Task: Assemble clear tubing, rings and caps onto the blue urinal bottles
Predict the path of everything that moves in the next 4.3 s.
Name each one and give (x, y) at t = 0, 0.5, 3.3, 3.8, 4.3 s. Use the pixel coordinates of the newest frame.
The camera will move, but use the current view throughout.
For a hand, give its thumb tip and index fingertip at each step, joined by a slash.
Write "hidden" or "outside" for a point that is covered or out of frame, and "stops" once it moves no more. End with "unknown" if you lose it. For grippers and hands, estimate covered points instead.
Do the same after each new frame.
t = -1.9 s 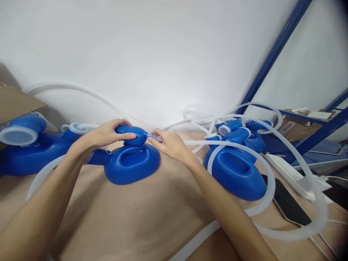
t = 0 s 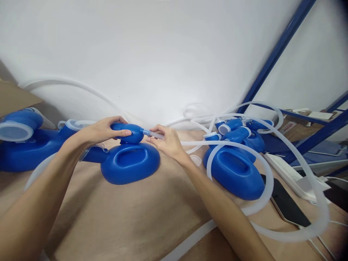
blue funnel cup with hook: (129, 133) (128, 134) (141, 149) (138, 145) (148, 147)
long clear tube: (269, 178) (267, 177) (166, 207) (155, 191) (155, 188)
clear lid with tether: (196, 160) (196, 160) (177, 132) (154, 138) (162, 145)
left hand: (134, 131)/(128, 129) (134, 133)/(128, 130) (149, 156)/(142, 140) (150, 148)/(134, 132) (147, 153)/(140, 120)
right hand: (147, 138)/(148, 134) (146, 136)/(144, 130) (166, 131)/(164, 129) (144, 152)/(141, 118) (133, 158)/(137, 118)

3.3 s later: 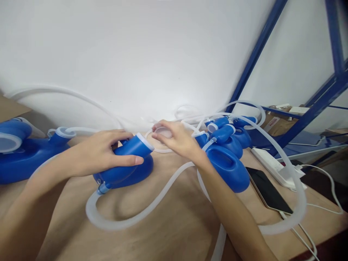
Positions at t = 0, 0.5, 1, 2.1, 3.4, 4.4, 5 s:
blue funnel cup with hook: (130, 151) (127, 147) (135, 149) (140, 135) (142, 141) (143, 145) (143, 148)
long clear tube: (155, 203) (144, 189) (144, 186) (148, 180) (165, 179) stops
clear lid with tether: (164, 133) (142, 140) (148, 146) (169, 132) (167, 141) (169, 146) (169, 150)
left hand: (137, 157)/(132, 142) (138, 150)/(123, 136) (136, 155)/(128, 124) (150, 147)/(131, 117) (149, 151)/(140, 129) (151, 156)/(147, 129) (152, 159)/(149, 136)
right hand: (152, 133)/(151, 131) (132, 154)/(129, 122) (120, 160)/(124, 122) (177, 111)/(150, 101) (157, 121)/(158, 132) (163, 133)/(163, 131) (158, 143)/(160, 133)

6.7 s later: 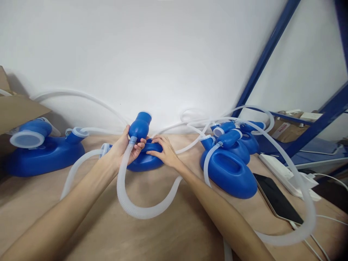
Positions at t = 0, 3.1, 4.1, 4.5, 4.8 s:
blue funnel cup with hook: (140, 127) (137, 120) (138, 114) stops
blue urinal bottle: (144, 157) (132, 138) (139, 132) stops
long clear tube: (166, 203) (159, 187) (169, 194) (174, 197) (174, 173)
blue funnel cup with hook: (34, 131) (31, 128) (56, 129) (62, 144) (89, 154)
blue urinal bottle: (43, 157) (53, 153) (71, 152) (78, 173) (99, 185)
long clear tube: (73, 94) (73, 94) (64, 92) (67, 91) (58, 93)
clear lid with tether: (27, 139) (27, 133) (56, 132) (65, 148) (92, 162)
white plastic ring: (80, 133) (78, 134) (94, 132) (99, 135) (123, 142)
clear cap with tube connector: (83, 131) (81, 132) (96, 130) (101, 132) (126, 139)
left hand: (130, 126)/(144, 133) (54, 130)/(24, 122) (64, 133)/(48, 122) (78, 146)/(52, 136) (100, 160)/(78, 143)
right hand: (145, 153)/(150, 145) (134, 128)/(138, 130) (151, 260)/(160, 259) (189, 185)/(182, 187) (190, 153)/(182, 148)

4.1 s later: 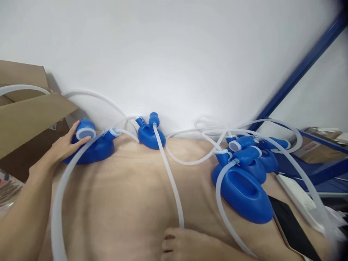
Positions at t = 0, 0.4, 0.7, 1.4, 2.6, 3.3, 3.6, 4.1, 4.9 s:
long clear tube: (178, 203) (189, 213) (192, 191) hidden (177, 190) stops
blue funnel cup with hook: (85, 130) (92, 147) (114, 159) (107, 181) (191, 167) (191, 163) (189, 165) (190, 164) (192, 171)
blue urinal bottle: (95, 150) (102, 173) (120, 188) (116, 211) (186, 204) (187, 201) (187, 201) (187, 201) (192, 211)
long clear tube: (92, 94) (98, 97) (92, 102) (92, 105) (104, 111) (105, 111) (102, 110) (103, 113) (59, 160)
clear lid with tether: (86, 134) (94, 151) (117, 166) (105, 200) (211, 170) (211, 165) (209, 167) (209, 166) (206, 161)
white plastic ring: (114, 133) (119, 138) (140, 148) (144, 164) (176, 153) (176, 150) (176, 150) (176, 150) (179, 155)
clear cap with tube connector: (116, 131) (121, 135) (143, 145) (147, 161) (176, 149) (175, 147) (175, 147) (175, 147) (179, 151)
left hand: (92, 134)/(78, 122) (104, 151)/(83, 137) (123, 167)/(104, 148) (108, 197)/(96, 166) (169, 161)/(166, 153) (164, 156)/(170, 156) (158, 154)/(166, 156) (177, 163)/(176, 153) (164, 163)/(166, 150)
right hand: outside (199, 198)/(191, 198) (203, 166)/(195, 159) unknown

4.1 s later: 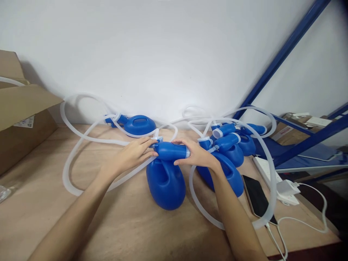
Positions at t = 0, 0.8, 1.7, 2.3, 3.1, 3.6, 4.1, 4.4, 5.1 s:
blue funnel cup with hook: (171, 152) (171, 157) (180, 162) (178, 163) (179, 164) (181, 162) (182, 164) (182, 166) (177, 162)
blue urinal bottle: (166, 183) (170, 192) (176, 190) (175, 192) (178, 193) (179, 186) (179, 189) (179, 191) (177, 192)
long clear tube: (65, 102) (26, 155) (36, 153) (24, 163) (21, 164) (17, 166) stops
clear lid with tether: (188, 152) (185, 147) (188, 145) (183, 145) (181, 145) (192, 147) (186, 147) (186, 149) (180, 147)
white plastic ring: (158, 139) (160, 144) (158, 147) (157, 149) (153, 152) (151, 153) (152, 159) (142, 156) (149, 157)
clear cap with tube connector: (157, 136) (160, 140) (158, 135) (156, 143) (147, 147) (108, 176) stops
left hand: (157, 151)/(159, 142) (148, 152)/(150, 140) (167, 148)/(168, 142) (162, 146)/(158, 149) (148, 140)/(146, 139) (131, 162)/(134, 163) (157, 163)/(139, 166) (149, 157)/(136, 166) (155, 166)/(152, 154)
right hand: (173, 164)/(170, 143) (180, 165)/(174, 145) (179, 184)/(192, 148) (179, 186)/(188, 148) (181, 187)/(187, 147) (183, 181)/(199, 144) (185, 184)/(192, 144) (185, 187)/(194, 144) (185, 149)/(184, 151)

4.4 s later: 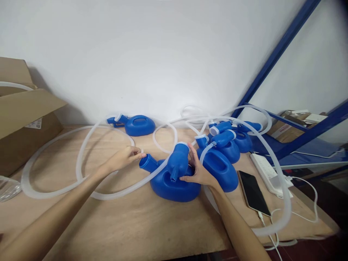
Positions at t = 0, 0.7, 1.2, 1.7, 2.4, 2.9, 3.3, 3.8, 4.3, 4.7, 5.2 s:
blue funnel cup with hook: (178, 161) (174, 157) (172, 156) (172, 159) (175, 159) (173, 161) (173, 162) (172, 162) (172, 159) (173, 158) (179, 154)
blue urinal bottle: (174, 183) (172, 183) (171, 181) (170, 184) (177, 191) (177, 191) (177, 191) (177, 191) (174, 191) stops
clear lid with tether: (182, 145) (176, 143) (178, 141) (184, 147) (187, 147) (193, 155) (192, 153) (192, 153) (203, 137) (207, 134) (194, 163)
white plastic ring: (141, 152) (147, 153) (151, 154) (151, 154) (151, 154) hidden hidden hidden hidden hidden hidden
left hand: (148, 153)/(136, 161) (153, 161)/(151, 150) (150, 166)/(145, 156) (150, 166)/(154, 154) (175, 170)/(173, 151) (171, 170)/(165, 151) (171, 172)/(165, 153) (171, 173)/(166, 152) (175, 173)/(166, 155) (175, 171)/(170, 150) (178, 166)/(174, 147)
right hand: (181, 180)/(189, 140) (181, 145)/(181, 148) (183, 141)/(181, 145) (181, 141)/(176, 147) (182, 137)/(178, 144) (183, 166)/(179, 154) (178, 162)/(179, 160) (176, 164)/(175, 157) (190, 150)/(192, 146) (190, 142)/(185, 145) (183, 169)/(177, 177)

